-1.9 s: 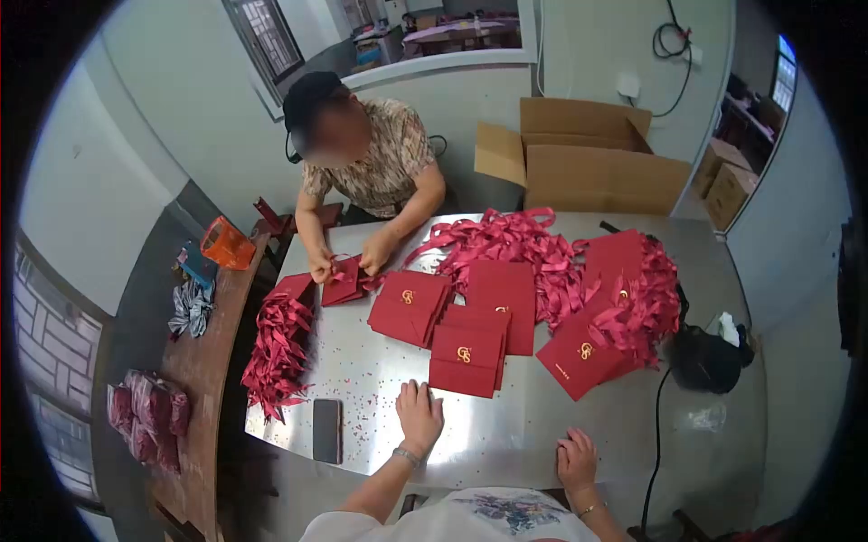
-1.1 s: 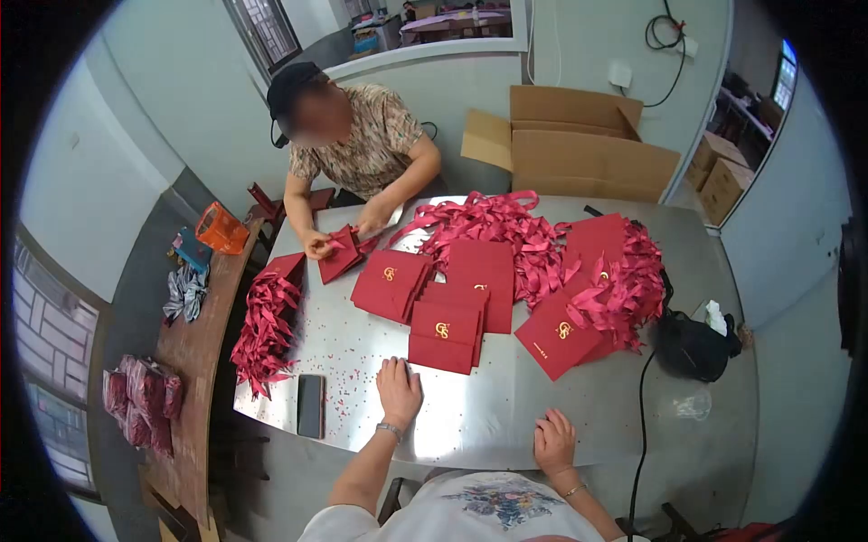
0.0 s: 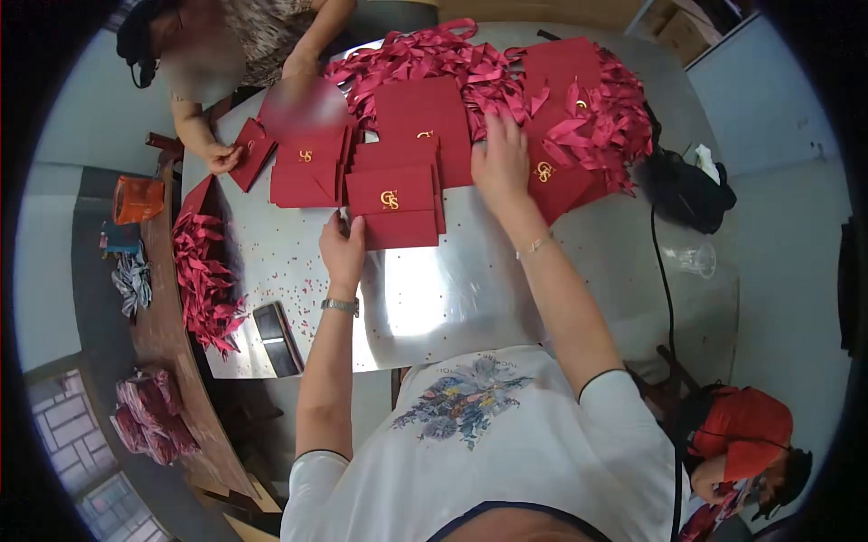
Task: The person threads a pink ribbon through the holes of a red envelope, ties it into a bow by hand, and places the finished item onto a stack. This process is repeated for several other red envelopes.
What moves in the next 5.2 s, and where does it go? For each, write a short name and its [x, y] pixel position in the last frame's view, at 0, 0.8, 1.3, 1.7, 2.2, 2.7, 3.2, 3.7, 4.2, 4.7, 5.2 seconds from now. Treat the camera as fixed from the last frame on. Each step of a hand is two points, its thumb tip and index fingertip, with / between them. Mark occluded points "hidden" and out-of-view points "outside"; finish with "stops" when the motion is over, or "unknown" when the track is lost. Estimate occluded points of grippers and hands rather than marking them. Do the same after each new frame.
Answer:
red envelope with gold logo: [391, 207] [408, 277] [405, 303] [412, 306] [421, 327] [428, 333] [425, 340] [416, 347] [428, 326] [426, 327] [424, 335]
pink ribbon: hidden [465, 278] [471, 288] [449, 282] [440, 278] [435, 283] [434, 287] [435, 292] [421, 299] [443, 312] [422, 330]
left hand: [360, 219]/[344, 215] [401, 304]/[378, 289] [374, 297]/[355, 280] [397, 285]/[387, 274] [412, 309]/[410, 293] [420, 317]/[416, 303] [420, 327]/[418, 313] [411, 318]/[415, 313] [347, 300]/[341, 289] [390, 319]/[388, 309] [387, 334]/[386, 327]
right hand: [479, 145]/[491, 116] [486, 281]/[471, 261] [478, 326]/[469, 306] [452, 308]/[452, 300] [428, 302]/[431, 296] [429, 310]/[438, 309] [424, 318]/[431, 316] [420, 330]/[427, 318] [438, 319]/[449, 307] [493, 344]/[482, 318] [439, 362]/[434, 354]

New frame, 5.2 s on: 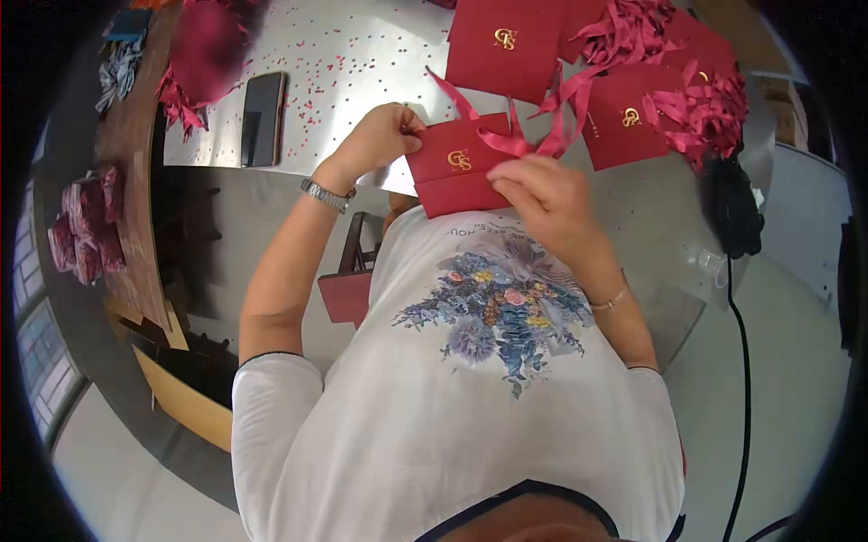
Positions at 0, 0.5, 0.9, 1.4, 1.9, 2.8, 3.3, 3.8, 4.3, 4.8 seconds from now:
red envelope with gold logo: [461, 165] [451, 165] [454, 156] [464, 155] [463, 156] [472, 154] [471, 154] [482, 144] stops
pink ribbon: [499, 141] [463, 113] [464, 107] [474, 109] [466, 98] [481, 110] [481, 111] [490, 108] [492, 110] [492, 115]
left hand: [416, 145]/[419, 137] [416, 150]/[421, 142] [416, 141]/[415, 133] [425, 140]/[430, 133] [423, 146]/[428, 138] [421, 144]/[425, 134] [425, 144]/[426, 139] [429, 140]/[429, 128] [439, 143]/[445, 128] [434, 139]/[441, 138]
right hand: [499, 189]/[496, 178] [438, 146]/[448, 145] [430, 139]/[443, 144] [440, 141]/[451, 143] [437, 141]/[440, 150] [443, 145]/[449, 148] [443, 144]/[449, 147] [443, 139]/[457, 144] [447, 136]/[458, 137] [441, 151]/[454, 147]

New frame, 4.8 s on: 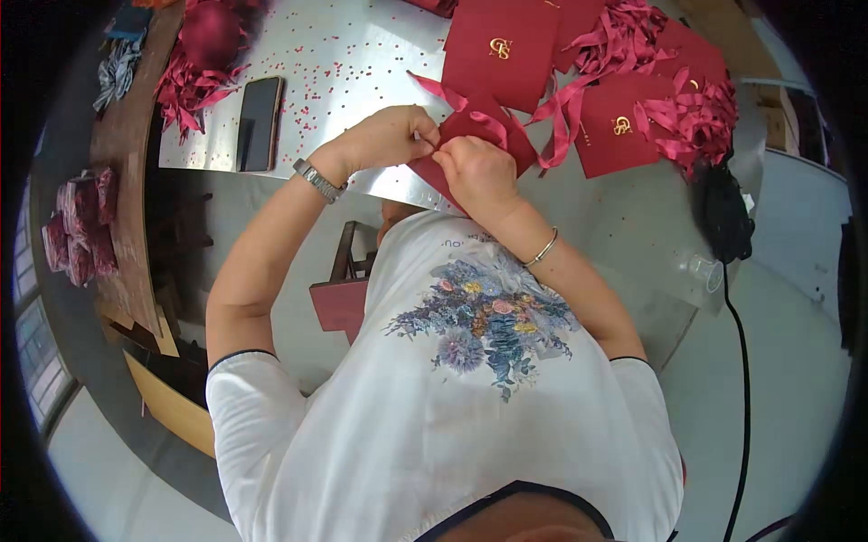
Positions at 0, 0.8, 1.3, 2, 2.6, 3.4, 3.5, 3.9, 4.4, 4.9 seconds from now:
red envelope with gold logo: [475, 152] [464, 158] [467, 159] [466, 142] [459, 146] [421, 135] [417, 136] [424, 138] stops
pink ribbon: [486, 123] [469, 139] [436, 143] [442, 115] [417, 100] [433, 72] [431, 73] [440, 75] [446, 83] [437, 78]
left hand: [428, 146]/[435, 145] [405, 146]/[408, 146] [354, 109]/[354, 94] [441, 127]/[430, 118] [389, 125]/[392, 114] [415, 104]/[425, 92] [414, 107]/[424, 94] [425, 104]/[429, 95] [425, 108]/[429, 103] [422, 106]/[425, 93]
right hand: [435, 158]/[448, 155] [478, 192]/[502, 128] [478, 192]/[492, 137] [523, 103]/[531, 103] [480, 144]/[485, 142] [445, 104]/[448, 103] stops

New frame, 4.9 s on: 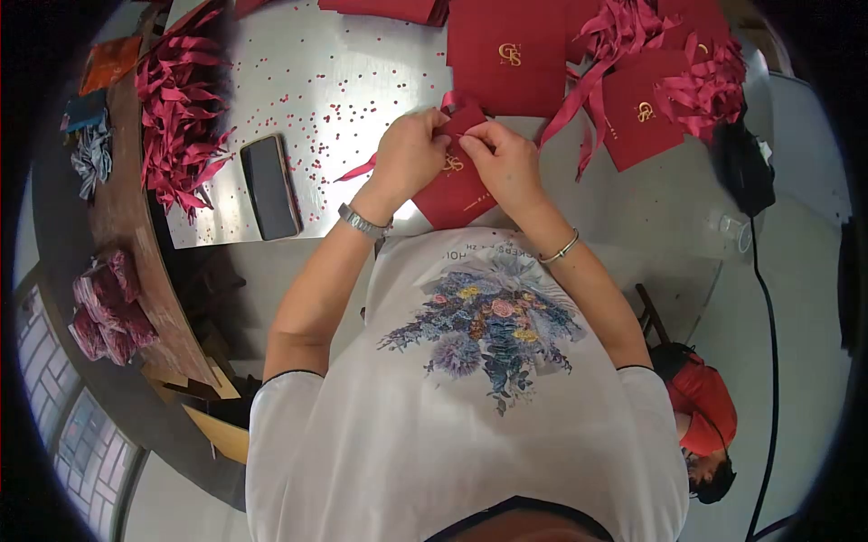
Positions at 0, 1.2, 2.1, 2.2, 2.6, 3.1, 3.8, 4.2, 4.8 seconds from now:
red envelope with gold logo: [457, 173] [465, 176] [482, 177] [484, 176] [473, 176] [474, 176] [465, 173] stops
pink ribbon: [452, 104] [481, 105] [502, 134] [510, 145] [513, 144] [497, 142] [469, 127] stops
left hand: [442, 138]/[441, 122] [465, 138]/[471, 135] [432, 160]/[444, 139] [437, 159]/[439, 145] [430, 160]/[429, 147] [422, 162]/[430, 143] [415, 163]/[419, 150] [409, 160]/[413, 151] [408, 155]/[413, 147]
right hand: [466, 138]/[471, 134] [473, 154]/[482, 121] [525, 174]/[523, 140] [557, 186]/[557, 154] [614, 248]/[605, 205] [552, 165]/[537, 156] [435, 167]/[446, 174] [425, 170]/[437, 177] [420, 168]/[436, 172]

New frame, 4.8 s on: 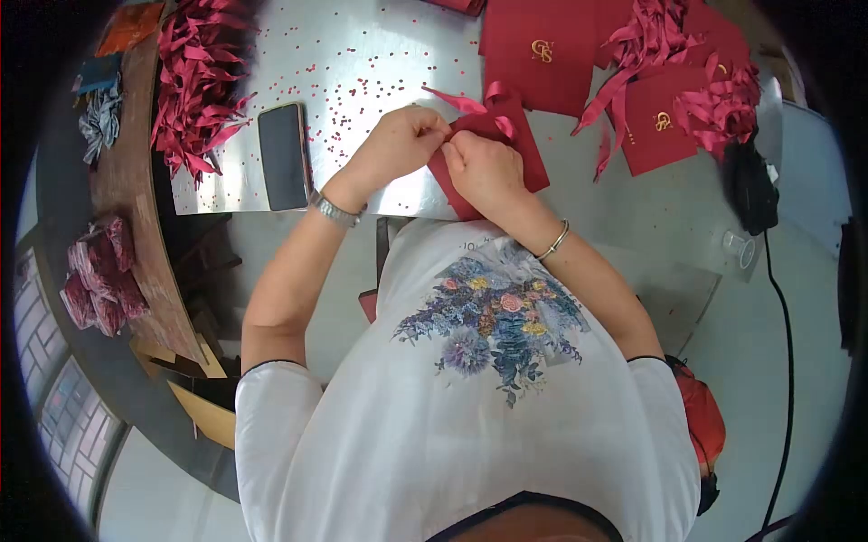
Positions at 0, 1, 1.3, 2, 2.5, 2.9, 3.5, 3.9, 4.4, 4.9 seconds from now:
red envelope with gold logo: [486, 154] [474, 153] [474, 154] [471, 153] [472, 155] [472, 153] [501, 168] [665, 142] [669, 90] [674, 118]
pink ribbon: [494, 111] [486, 118] [491, 119] [461, 120] [458, 117] [460, 112] [516, 116] [708, 141] [709, 86] [711, 112]
left hand: [434, 135]/[440, 128] [424, 137]/[433, 138] [422, 139]/[430, 132] [415, 90]/[419, 86] [402, 124]/[405, 118] [396, 101]/[402, 90] [469, 142]/[469, 135] [606, 158]/[621, 103] [571, 176]/[587, 155] [573, 146]/[583, 134]
right hand: [445, 149]/[459, 156] [509, 188]/[514, 151] [503, 186]/[527, 130] [504, 188]/[517, 138] [505, 187]/[516, 140] [505, 188]/[517, 143] [545, 181]/[582, 137] [678, 176]/[676, 171] [695, 118]/[695, 120] [690, 143]/[702, 150]

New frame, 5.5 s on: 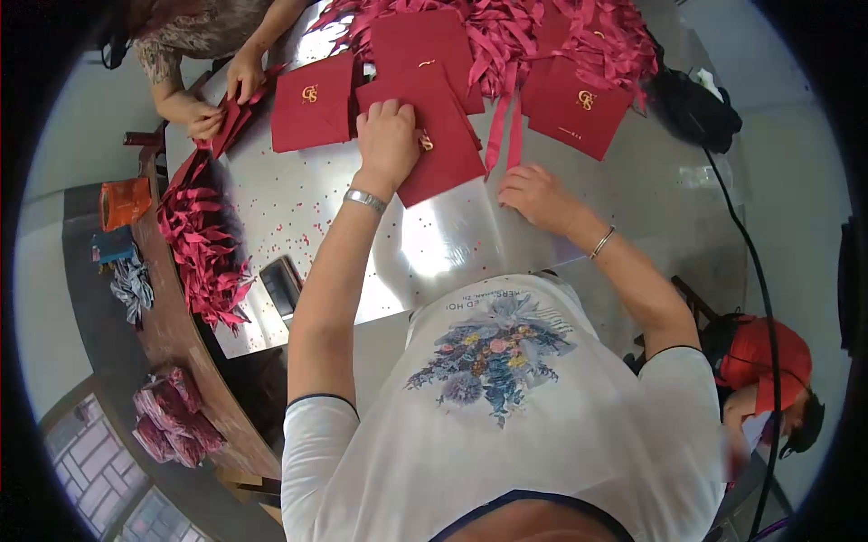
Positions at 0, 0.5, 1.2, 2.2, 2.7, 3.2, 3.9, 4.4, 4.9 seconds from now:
red envelope with gold logo: [427, 146] [436, 248] [438, 251] [434, 252] [434, 250] [431, 249] [427, 254] [426, 253] [420, 254]
pink ribbon: [514, 142] [491, 179] [490, 181] [440, 218] [447, 216] [454, 217] [414, 223] [416, 221] [406, 223]
left hand: [415, 131]/[410, 109] [417, 229]/[413, 217] [425, 223]/[427, 217] [363, 221]/[360, 213] [388, 250]/[386, 241] [383, 255]/[381, 251] [384, 268]/[382, 262] [380, 267]/[375, 261] [373, 272]/[372, 265]
right hand: [510, 204]/[505, 199] [439, 218]/[442, 212] [431, 219]/[437, 215] [434, 234]/[426, 198] [492, 228]/[473, 206] [527, 223]/[526, 209] [396, 262]/[405, 259] [390, 259]/[399, 255] [381, 258]/[392, 255]

